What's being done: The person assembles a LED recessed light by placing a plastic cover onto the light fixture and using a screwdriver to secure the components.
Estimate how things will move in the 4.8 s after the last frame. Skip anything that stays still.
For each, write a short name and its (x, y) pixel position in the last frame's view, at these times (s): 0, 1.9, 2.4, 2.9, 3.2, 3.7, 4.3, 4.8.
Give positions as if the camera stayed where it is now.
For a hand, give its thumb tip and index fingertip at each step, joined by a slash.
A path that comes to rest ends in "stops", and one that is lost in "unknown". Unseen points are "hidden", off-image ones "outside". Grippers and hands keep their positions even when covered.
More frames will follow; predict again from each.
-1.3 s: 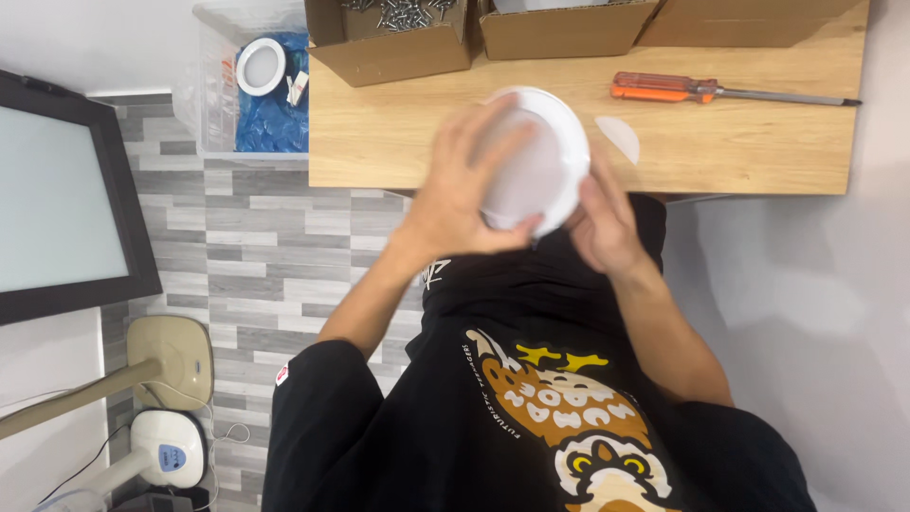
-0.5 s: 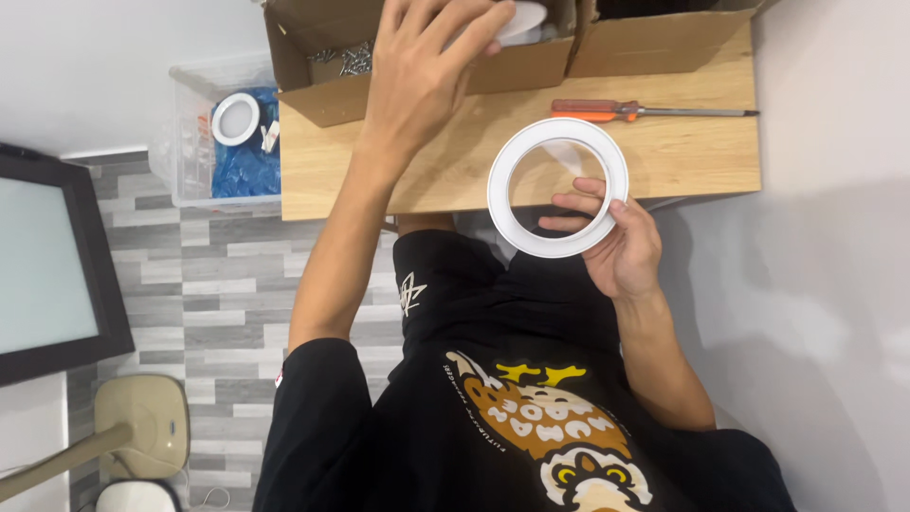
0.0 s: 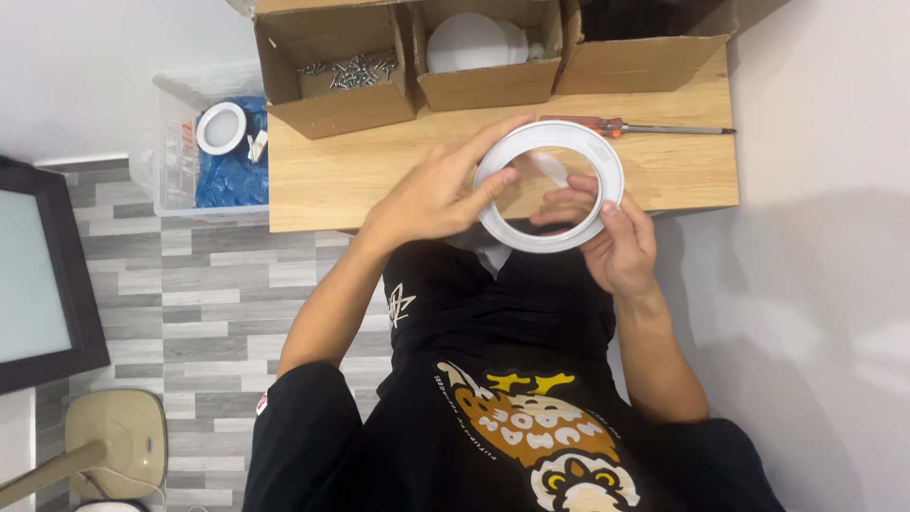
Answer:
white plastic trim ring: (549, 186) (278, 133) stops
grey LED light housing: (225, 131) (248, 124) (222, 132) (99, 252) (299, 344) (481, 298) (556, 223) (540, 174)
white plastic trim ring: (220, 128) (238, 125) (207, 133) (44, 261) (269, 350) (467, 295) (532, 226) (493, 197)
frosted plastic diffuser disc: (220, 128) (237, 124) (181, 163) (36, 265) (259, 354) (460, 298) (526, 230) (500, 196)
left hand: (513, 173)/(530, 116) (264, 115)/(221, 116) (200, 120)/(206, 133) (108, 292)/(42, 212) (321, 409)/(270, 277) (509, 396)/(454, 280) (545, 299)/(525, 178) (448, 219)/(473, 183)

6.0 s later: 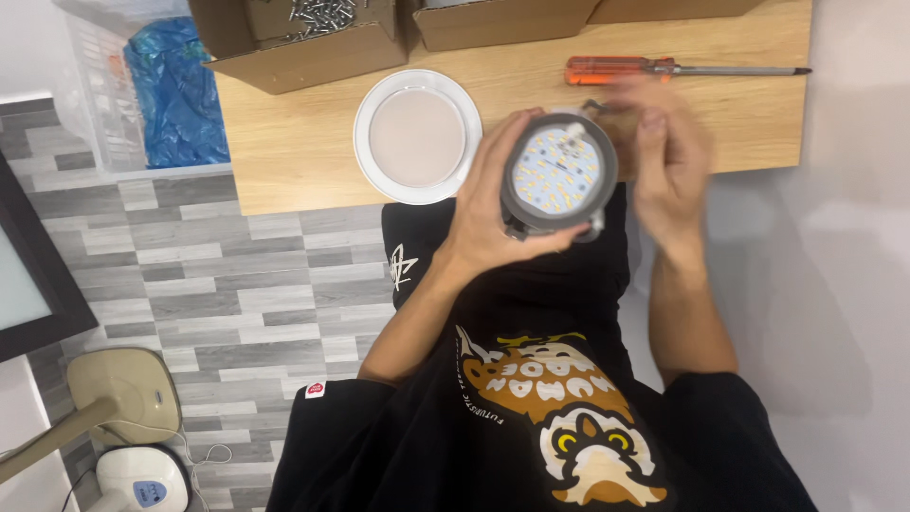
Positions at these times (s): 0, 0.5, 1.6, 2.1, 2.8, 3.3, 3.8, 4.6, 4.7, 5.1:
grey LED light housing: (559, 171) (542, 158) stops
orange-handled screwdriver: (668, 68) (736, 65) (727, 152) (706, 169) (692, 160) (674, 176) (660, 182) (638, 194) (638, 191) (654, 156)
left hand: (582, 230)/(521, 120) (574, 205)/(511, 110) stops
right hand: (639, 113)/(608, 94) (708, 76)/(730, 48) (800, 151)/(785, 121) (768, 178)/(747, 140) (707, 175)/(733, 132) (738, 200)/(731, 154) (710, 206)/(725, 147) (698, 209)/(672, 169) (640, 221)/(682, 164) (708, 148)/(708, 113)

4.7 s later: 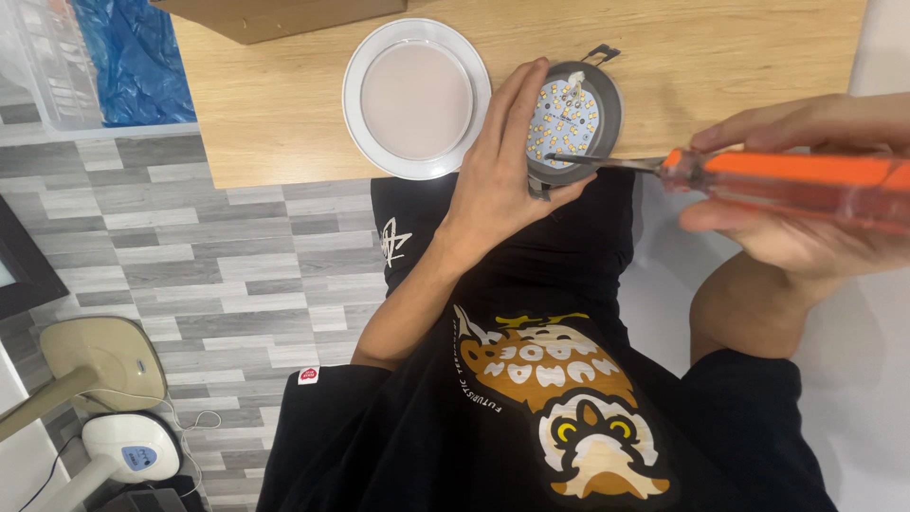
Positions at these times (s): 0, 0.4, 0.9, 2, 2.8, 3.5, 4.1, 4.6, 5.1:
grey LED light housing: (566, 122) (564, 123) (564, 124) (565, 123) (567, 124) (589, 180) hidden hidden hidden
orange-handled screwdriver: (684, 169) (708, 129) (718, 102) (769, 89) (737, 109) (908, 15) (823, 38) (757, 43) (665, 38)
left hand: (593, 171)/(541, 68) (593, 172)/(541, 67) (594, 172)/(541, 68) (595, 174)/(542, 68) (595, 174)/(543, 67) (613, 248)/(572, 106) unknown
right hand: (682, 205)/(740, 139) (784, 122)/(780, 77) (804, 93)/(789, 72) (828, 93)/(846, 52) (738, 95)/(863, 62) outside (866, 17)/outside (786, 35)/outside (697, 47)/(734, 39)

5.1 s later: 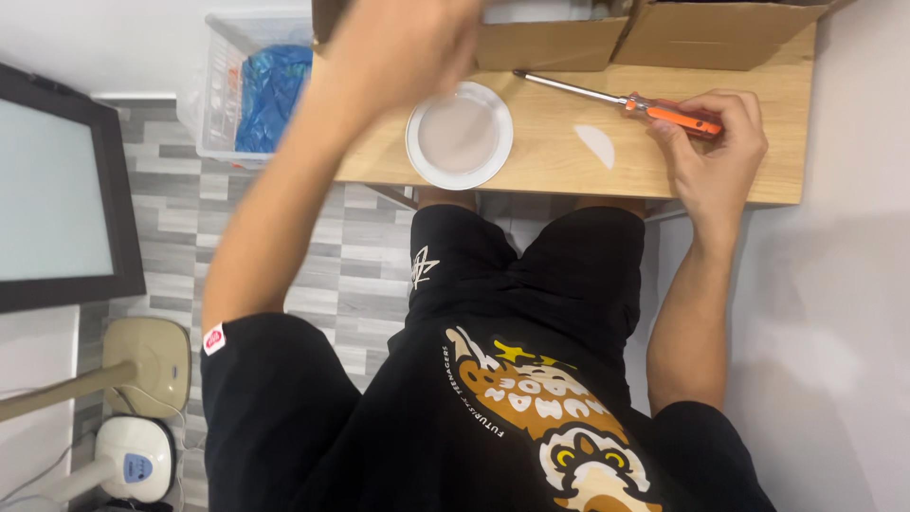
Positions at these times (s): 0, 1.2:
white plastic trim ring: (459, 135) (604, 176)
frosted plastic diffuser disc: (459, 135) (506, 106)
orange-handled screwdriver: (634, 105) (613, 106)
left hand: (464, 57)/(509, 13) (491, 95)/(524, 90)
right hand: (659, 114)/(684, 110) (676, 162)/(599, 153)

